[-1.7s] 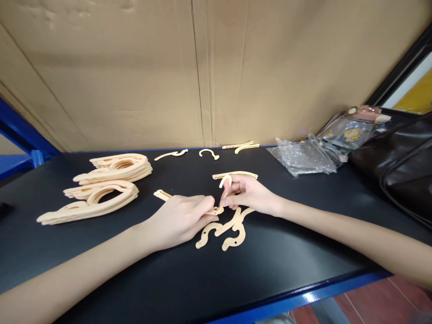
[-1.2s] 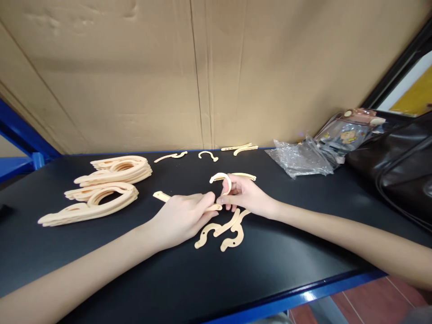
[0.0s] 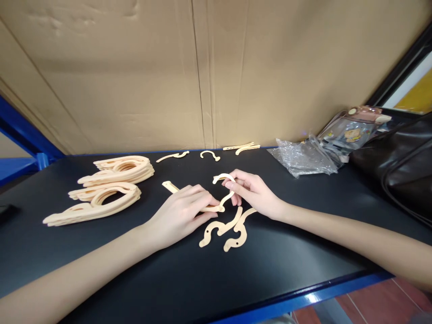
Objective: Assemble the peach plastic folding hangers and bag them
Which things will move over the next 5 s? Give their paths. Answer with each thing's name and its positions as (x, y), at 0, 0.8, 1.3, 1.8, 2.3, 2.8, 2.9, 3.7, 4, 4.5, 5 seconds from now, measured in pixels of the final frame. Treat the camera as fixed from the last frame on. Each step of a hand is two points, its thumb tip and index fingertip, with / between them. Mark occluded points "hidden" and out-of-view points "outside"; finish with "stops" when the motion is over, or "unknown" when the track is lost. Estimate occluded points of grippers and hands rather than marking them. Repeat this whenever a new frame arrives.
peach folding hanger with hook: (219, 208) (202, 187) (202, 187) (203, 188) (203, 188) (202, 187) (199, 184) (200, 204) (196, 205) (199, 208) (204, 213)
peach slotted hanger arm: (234, 175) (231, 175) (228, 172) (229, 166) (232, 173) (237, 202) (235, 202) (226, 187) (224, 196) (232, 185) (235, 189)
left hand: (216, 211)/(217, 209) (203, 190)/(204, 186) (203, 190)/(205, 184) (204, 191)/(205, 186) (204, 191)/(204, 187) (204, 190)/(205, 188) (203, 187)/(203, 187) (210, 194)/(209, 201) (207, 196)/(206, 198) (208, 198)/(212, 201) (213, 204)/(215, 205)
right hand: (226, 184)/(224, 188) (234, 176)/(231, 171) (233, 174)/(231, 178) (241, 174)/(226, 176) (233, 183)/(222, 180) (228, 196)/(232, 192) (228, 196)/(230, 193) (229, 194)/(218, 184) (223, 203)/(225, 195) (222, 206)/(215, 202) (223, 204)/(226, 204)

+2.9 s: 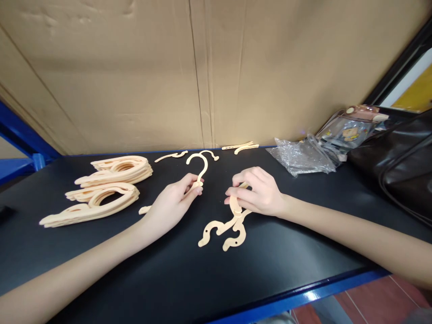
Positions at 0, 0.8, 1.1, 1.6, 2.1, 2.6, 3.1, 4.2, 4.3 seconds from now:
peach folding hanger with hook: (198, 184) (199, 204) (195, 205) (198, 208) (203, 213) (204, 214) (204, 212) (203, 215) (204, 215)
peach slotted hanger arm: (234, 202) (225, 187) (223, 196) (232, 184) (235, 188) (236, 189) stops
left hand: (202, 187)/(202, 186) (209, 194)/(208, 201) (206, 196)/(205, 198) (207, 198)/(211, 201) (212, 204)/(214, 205) (214, 208)/(216, 209) (215, 206)/(219, 204) (215, 208)/(217, 209) (215, 209)/(218, 209)
right hand: (227, 196)/(229, 193) (228, 193)/(217, 184) (222, 202)/(224, 195) (221, 206)/(215, 201) (222, 204)/(225, 204) (223, 205)/(226, 205) (222, 201)/(224, 201) (220, 213)/(224, 206) (219, 213)/(223, 207)

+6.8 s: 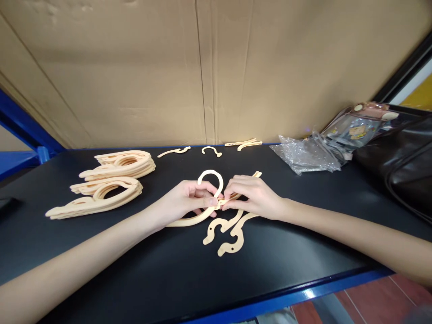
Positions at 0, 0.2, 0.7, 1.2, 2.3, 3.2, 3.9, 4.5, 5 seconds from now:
peach folding hanger with hook: (209, 211) (209, 208) (209, 211) (209, 215) (207, 213) (209, 212) (212, 208) (212, 199) (220, 184)
peach slotted hanger arm: (238, 194) (239, 195) (236, 198) (236, 199) (236, 198) (234, 198) (236, 197) (235, 198) (244, 184)
left hand: (222, 202)/(220, 201) (219, 199)/(223, 197) (220, 201)/(222, 199) (221, 207)/(220, 206) (219, 203)/(220, 201) (221, 203)/(219, 203) (222, 203)/(219, 204) (220, 192)/(217, 197) (213, 199)/(220, 181)
right hand: (223, 209)/(228, 204) (224, 208)/(228, 204) (223, 215)/(228, 211) (224, 213)/(227, 210) (223, 212)/(228, 208) (223, 209)/(228, 208) (223, 210)/(229, 208) (223, 203)/(231, 201) (227, 185)/(236, 186)

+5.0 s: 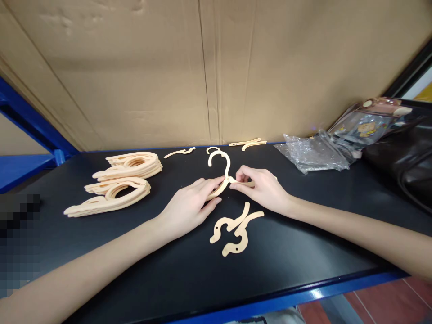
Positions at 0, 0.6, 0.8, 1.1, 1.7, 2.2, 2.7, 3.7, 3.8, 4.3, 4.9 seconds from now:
peach folding hanger with hook: (224, 184) (233, 180) (234, 180) (232, 185) (225, 187) (228, 184) (223, 188) stops
peach slotted hanger arm: (248, 184) (251, 175) (251, 175) (277, 174) stops
peach notched hanger end piece: (229, 223) (229, 223) (229, 223) (229, 223) (231, 215) (222, 191) (199, 175) (200, 189) stops
left hand: (218, 199)/(224, 180) (219, 194)/(223, 190) (219, 195)/(224, 189) (223, 204)/(232, 198) (226, 223)/(233, 217) (215, 196)/(226, 189) (203, 177)/(203, 159) (200, 185)/(196, 176) (199, 183)/(202, 175) (202, 184)/(206, 184) (210, 189)/(208, 186)
right hand: (231, 184)/(240, 185) (245, 168)/(246, 169) (246, 168)/(246, 168) (237, 180)/(233, 180) (231, 192)/(227, 186) stops

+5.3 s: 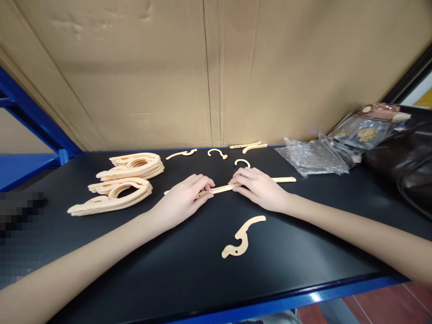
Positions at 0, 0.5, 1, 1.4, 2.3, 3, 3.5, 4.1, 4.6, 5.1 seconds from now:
peach slotted hanger arm: (281, 179) (281, 179) (282, 180) (282, 180) (280, 180) (281, 181) (278, 177) (273, 174) (282, 181) (271, 174)
peach notched hanger end piece: (202, 193) (195, 193) (195, 193) (196, 193) (158, 204) hidden hidden hidden (158, 201) (160, 200)
left hand: (211, 194)/(211, 192) (209, 193)/(207, 190) (212, 195)/(210, 193) (211, 191)/(209, 193) (217, 196)/(197, 201) (216, 196)/(201, 200) (215, 197)/(200, 202) (216, 197)/(201, 204) (216, 198)/(208, 197) (216, 200)/(213, 195)

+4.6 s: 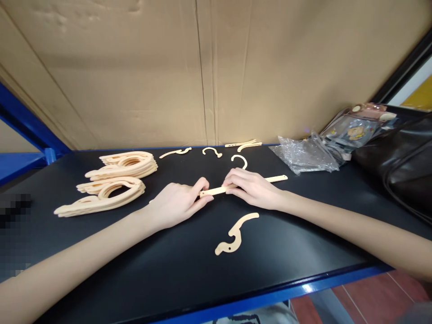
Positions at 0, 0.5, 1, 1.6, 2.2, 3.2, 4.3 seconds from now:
peach slotted hanger arm: (275, 178) (265, 172) (259, 167) (260, 165) (260, 165) (259, 167) (256, 165)
peach notched hanger end piece: (151, 201) (152, 200) (154, 199) (189, 182) (189, 186) (196, 188) (197, 188)
left hand: (210, 197)/(202, 195) (210, 199)/(207, 194) (212, 200)/(200, 198) (200, 181)/(199, 187) (201, 187)/(198, 190) (196, 185)/(202, 193) (206, 196)/(209, 181)

